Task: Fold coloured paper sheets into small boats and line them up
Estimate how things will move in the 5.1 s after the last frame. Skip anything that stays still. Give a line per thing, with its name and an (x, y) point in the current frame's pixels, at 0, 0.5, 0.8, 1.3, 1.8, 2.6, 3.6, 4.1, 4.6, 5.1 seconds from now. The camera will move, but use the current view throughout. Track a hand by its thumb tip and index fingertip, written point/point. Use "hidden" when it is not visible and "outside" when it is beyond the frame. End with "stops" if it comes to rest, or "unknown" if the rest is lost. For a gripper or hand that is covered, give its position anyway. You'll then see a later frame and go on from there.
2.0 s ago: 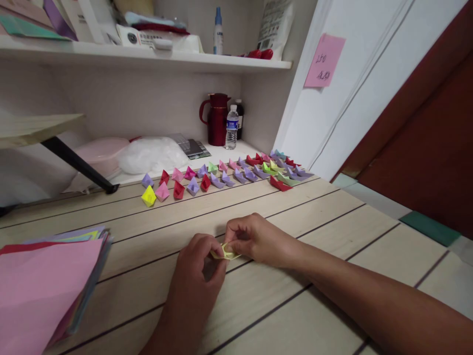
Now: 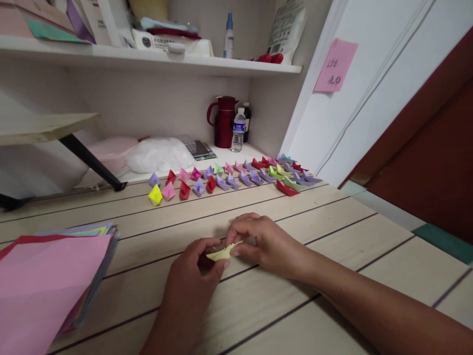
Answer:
pale yellow paper boat: (224, 253) (225, 247) (230, 246) (225, 252) (224, 250) (225, 250) (235, 335) (243, 332) (241, 320) (234, 322)
left hand: (225, 256)/(219, 242) (224, 255)/(222, 240) (221, 257)/(223, 253) (217, 261)/(219, 257) (216, 259)/(216, 267) (216, 252)/(219, 256) (210, 333)/outside outside/(239, 338) outside/(238, 334) outside/(237, 336)
right hand: (234, 250)/(230, 250) (232, 245)/(230, 245) (236, 240)/(236, 243) (232, 244)/(235, 250) (232, 251)/(233, 250) (233, 246)/(237, 246) (238, 323)/(249, 319) (239, 322)/(254, 317) (262, 302)/(246, 273) outside/(241, 335)

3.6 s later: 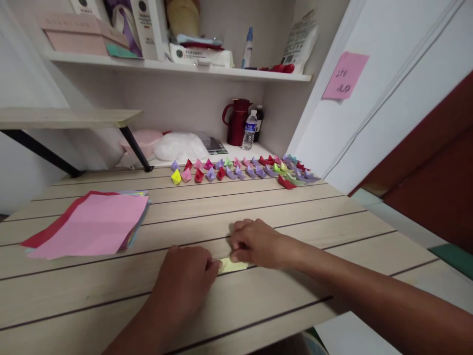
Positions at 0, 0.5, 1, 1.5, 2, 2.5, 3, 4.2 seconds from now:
pale yellow paper boat: (231, 265) (236, 265) (235, 262) (230, 261) (231, 265) (234, 264) (229, 264) (218, 218)
left hand: (214, 260)/(208, 284) (217, 301)/(232, 264) (227, 314)/(232, 266) (220, 300)/(232, 269) (209, 293)/(229, 272) (218, 299)/(228, 270) (203, 301)/(216, 270) (202, 233)/(204, 210)
right hand: (233, 261)/(241, 259) (234, 261)/(244, 258) (251, 249)/(242, 230) (242, 335)/(234, 266) (251, 296)/(236, 270) (251, 320)/(243, 265) (252, 325)/(245, 265) (236, 219)/(232, 221)

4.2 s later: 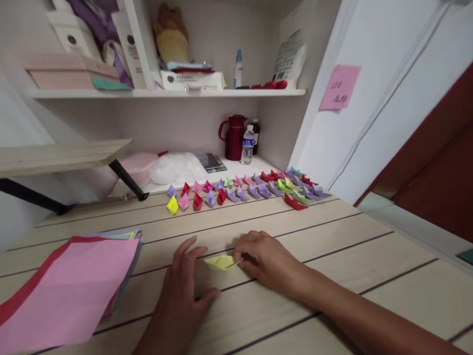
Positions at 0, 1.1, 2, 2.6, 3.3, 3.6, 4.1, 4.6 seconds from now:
pale yellow paper boat: (222, 262) (225, 274) (230, 273) (230, 275) (233, 283) (231, 279) (237, 288) (236, 294)
left hand: (205, 283)/(205, 253) (203, 280)/(214, 271) (212, 280)/(222, 279) (215, 283)/(227, 280) (222, 290)/(230, 294) (223, 286)/(229, 277) (227, 299)/(234, 300) (225, 303)/(232, 308)
right hand: (244, 263)/(239, 267) (237, 275)/(235, 276) (242, 274)/(237, 271) (240, 273)/(235, 277) (235, 288)/(237, 287) (239, 284)/(234, 267) (234, 295)/(232, 281) (233, 290)/(237, 292)

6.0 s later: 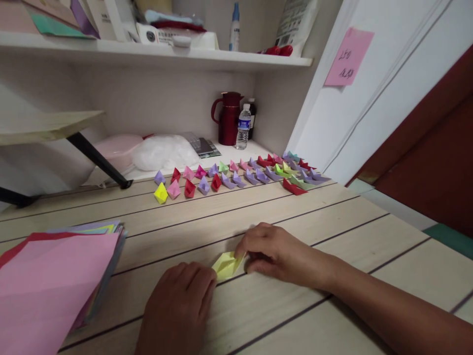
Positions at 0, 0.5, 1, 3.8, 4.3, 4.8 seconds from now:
pale yellow paper boat: (227, 265) (215, 258) (280, 189) stops
right hand: (246, 269)/(239, 263) (244, 256)/(246, 256) (254, 247)/(246, 228) (298, 207)/(294, 209) (297, 205)/(286, 204) (269, 222)/(257, 221)

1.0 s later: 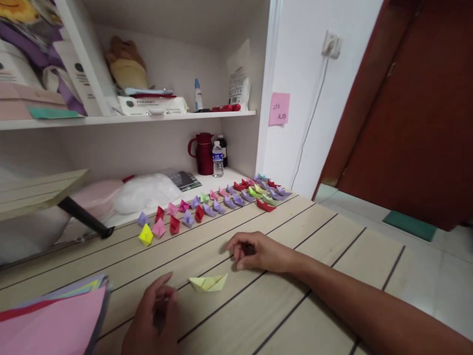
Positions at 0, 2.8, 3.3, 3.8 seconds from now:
right hand: (235, 271)/(228, 255) (271, 226)/(269, 228) (270, 224)/(261, 225) (248, 245)/(240, 246)

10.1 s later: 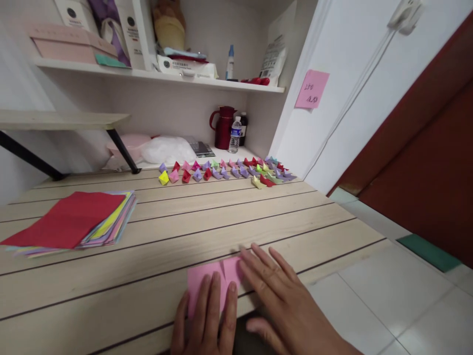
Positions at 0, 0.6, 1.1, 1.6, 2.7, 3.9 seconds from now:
pink paper sheet: (220, 281) (226, 313) (279, 301) (237, 294) (237, 288) (228, 279)
left hand: (221, 318)/(233, 287) (206, 342)/(225, 334) unknown
right hand: (247, 314)/(239, 265) (259, 315)/(238, 306) (253, 284)/(258, 275) (209, 276)/(212, 270) (255, 290)/(242, 287) (272, 249)/(259, 226)

